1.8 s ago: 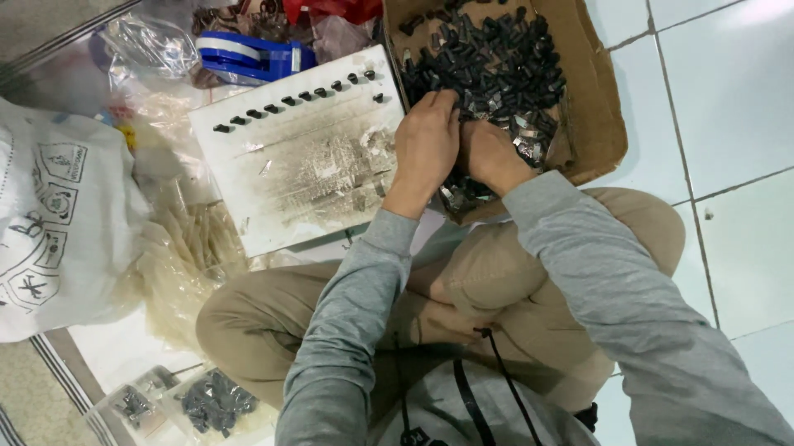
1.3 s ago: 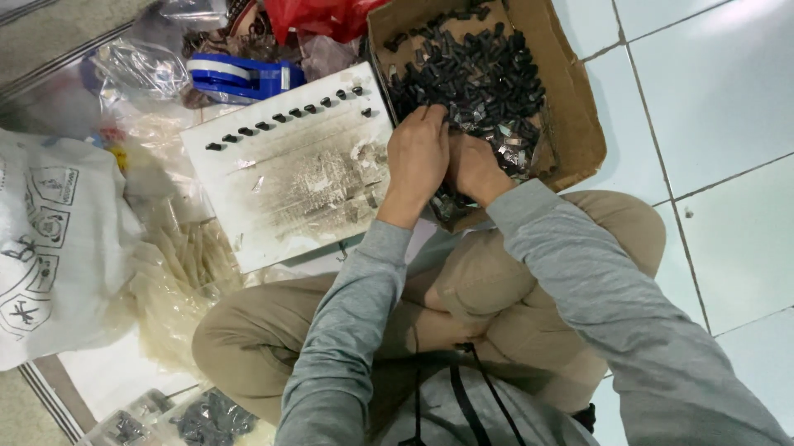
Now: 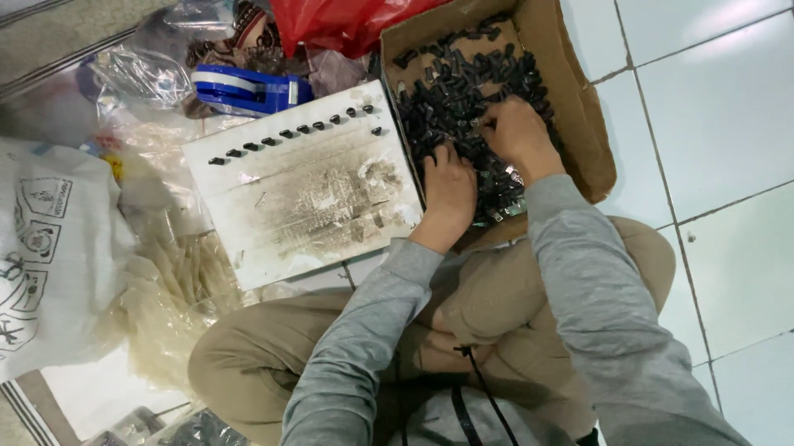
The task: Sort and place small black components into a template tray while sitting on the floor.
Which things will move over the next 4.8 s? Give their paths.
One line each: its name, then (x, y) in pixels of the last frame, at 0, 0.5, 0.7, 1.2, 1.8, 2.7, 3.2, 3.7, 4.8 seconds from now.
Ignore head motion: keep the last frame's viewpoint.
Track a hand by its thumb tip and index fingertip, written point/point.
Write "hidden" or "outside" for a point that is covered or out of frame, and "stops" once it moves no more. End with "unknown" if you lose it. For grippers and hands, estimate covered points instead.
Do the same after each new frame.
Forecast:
small black component: hidden hidden hidden hidden hidden (468, 152) (474, 145) (485, 155) (378, 175)
left hand: (463, 176)/(462, 168) (472, 185)/(471, 170) (467, 182)/(465, 166) (463, 190)/(454, 171) (467, 201)/(458, 183) (464, 160)/(470, 156) (472, 149)/(473, 144) (483, 164)/(483, 152) (368, 184)/(368, 171)
right hand: (490, 127)/(485, 120) (468, 129)/(464, 115) (484, 133)/(482, 130) (481, 125)/(473, 121) (483, 136)/(484, 134) (471, 154)/(474, 153) (475, 153)/(480, 138) (492, 155)/(497, 153) (389, 174)/(387, 160)

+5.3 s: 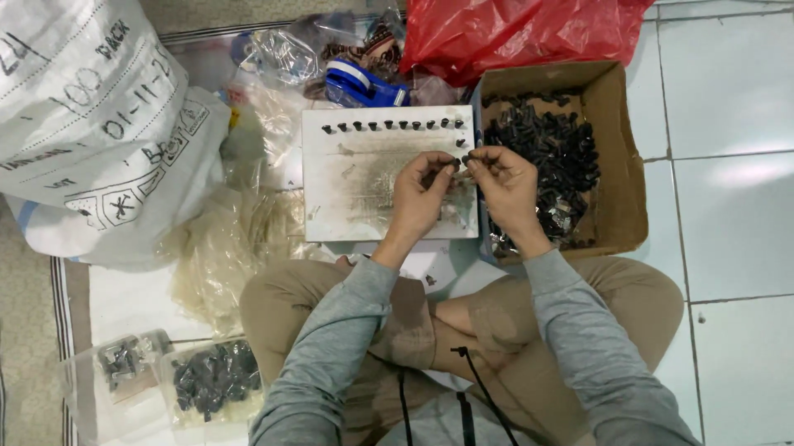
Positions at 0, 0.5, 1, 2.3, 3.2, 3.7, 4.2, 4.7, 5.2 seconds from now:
small black component: (459, 162) (459, 165) (459, 168) (458, 145) (445, 142) (453, 142) stops
left hand: (450, 169)/(452, 159) (451, 170)/(453, 161) (455, 173)/(456, 164) (445, 174)/(434, 149) (447, 176)/(434, 145) (507, 205)/(512, 195) (540, 162)/(542, 153) (536, 164)/(534, 152) (536, 163)/(522, 165)
right hand: (473, 163)/(474, 153) (471, 167)/(470, 159) (467, 170)/(464, 164) (461, 149)/(461, 140) (450, 145)/(448, 131) (572, 201)/(579, 194) (571, 179)/(562, 173) (565, 167)/(555, 161) (557, 164)/(549, 162)

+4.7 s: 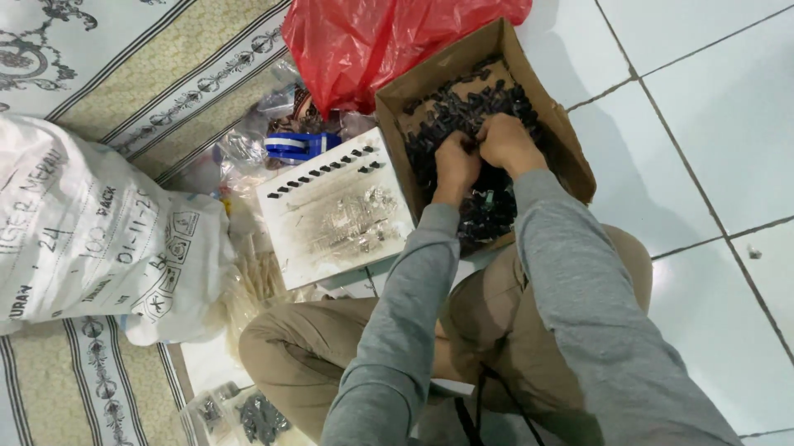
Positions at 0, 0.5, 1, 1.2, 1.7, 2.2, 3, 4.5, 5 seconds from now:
small black component: hidden hidden (466, 149) (424, 185) (375, 195) (375, 188) (365, 192) (370, 197) (349, 175)
left hand: (471, 150)/(469, 139) (477, 147)/(472, 152) (460, 153)/(461, 146) (423, 195)/(424, 182) (358, 200)/(363, 190) (362, 200)/(363, 189) (349, 201)/(348, 192) (352, 205)/(352, 196) (342, 207)/(333, 188)
right hand: (488, 145)/(482, 143) (489, 143)/(485, 142) (497, 133)/(493, 132) (469, 136)/(467, 132) (377, 187)/(374, 179) (365, 184)/(362, 179) (354, 194)/(350, 193) (361, 198)/(356, 198) (344, 184)/(342, 178)

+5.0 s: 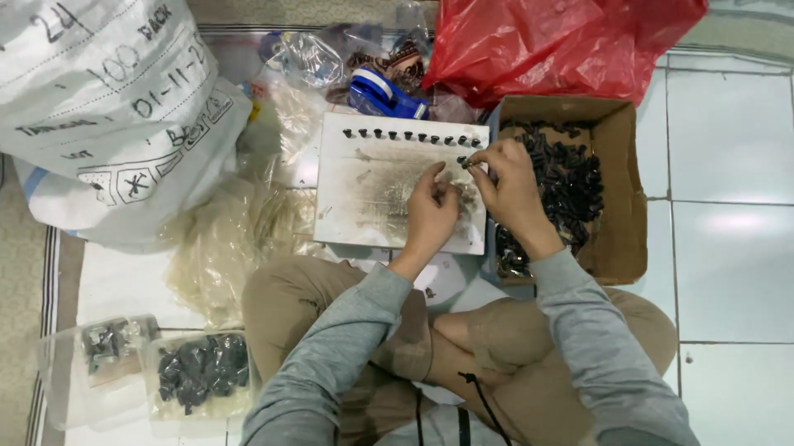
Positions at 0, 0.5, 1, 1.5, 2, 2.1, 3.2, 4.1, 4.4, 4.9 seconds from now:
small black component: (463, 161) (448, 155) (445, 158) (454, 159) stops
small black component: hidden hidden hidden hidden hidden hidden (532, 188) (572, 182) (481, 202) (484, 186)
left hand: (453, 190)/(445, 165) (456, 188)/(442, 156) (453, 187)/(441, 157) (460, 190)/(450, 178) (549, 217)/(558, 206) (549, 207)/(556, 193) (534, 192)/(531, 189) (560, 188)/(561, 181) (474, 205)/(473, 197) (478, 190)/(480, 183)
right hand: (470, 169)/(472, 162) (450, 162)/(451, 156) (450, 164)/(450, 150) (568, 215)/(568, 202) (573, 220)/(569, 208) (571, 217)/(567, 207) (559, 189)/(555, 192) (589, 172)/(586, 167) (572, 186)/(565, 178) (504, 185)/(508, 176)

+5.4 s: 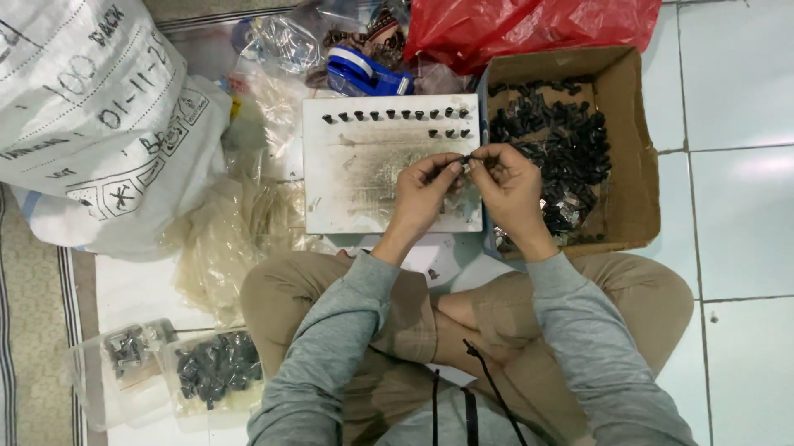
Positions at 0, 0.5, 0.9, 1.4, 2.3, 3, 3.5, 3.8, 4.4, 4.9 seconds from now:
small black component: (464, 160) (464, 166) (460, 158) (457, 155) (418, 128) stops
left hand: (457, 165)/(459, 158) (460, 170)/(464, 161) (454, 163)/(459, 150) (421, 164)/(415, 142) (414, 158)/(408, 130) (438, 161)/(427, 159) (523, 202)/(522, 200) (517, 170)/(518, 167) (516, 179)/(524, 167) (525, 171)/(528, 159)
right hand: (474, 162)/(475, 152) (474, 170)/(469, 164) (478, 162)/(476, 147) (460, 159)/(459, 150) (419, 135)/(418, 129) (584, 194)/(588, 180) (560, 188)/(565, 177) (564, 186)/(564, 178) (546, 178)/(543, 173) (555, 178)/(548, 176)

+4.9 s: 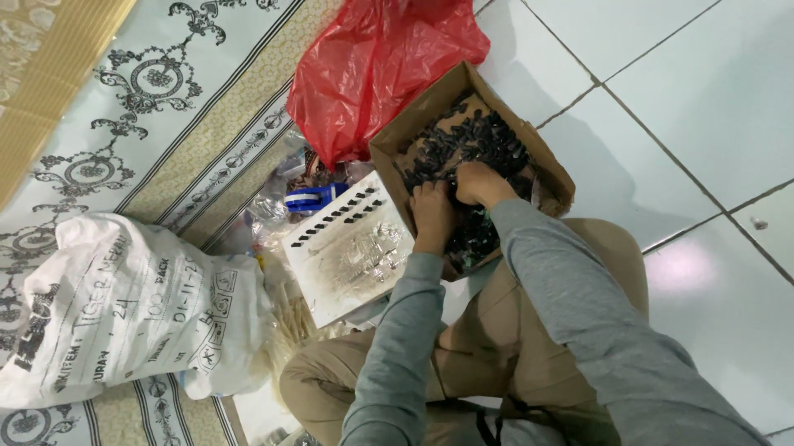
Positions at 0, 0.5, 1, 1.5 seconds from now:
small black component: hidden (454, 188) (419, 205) (369, 228)
left hand: (444, 198)/(441, 188) (457, 193)/(456, 182) (455, 197)/(457, 186) (366, 235)/(368, 223)
right hand: (465, 191)/(469, 189) (470, 185)/(472, 186) (476, 182)/(480, 189) (412, 192)/(412, 192)

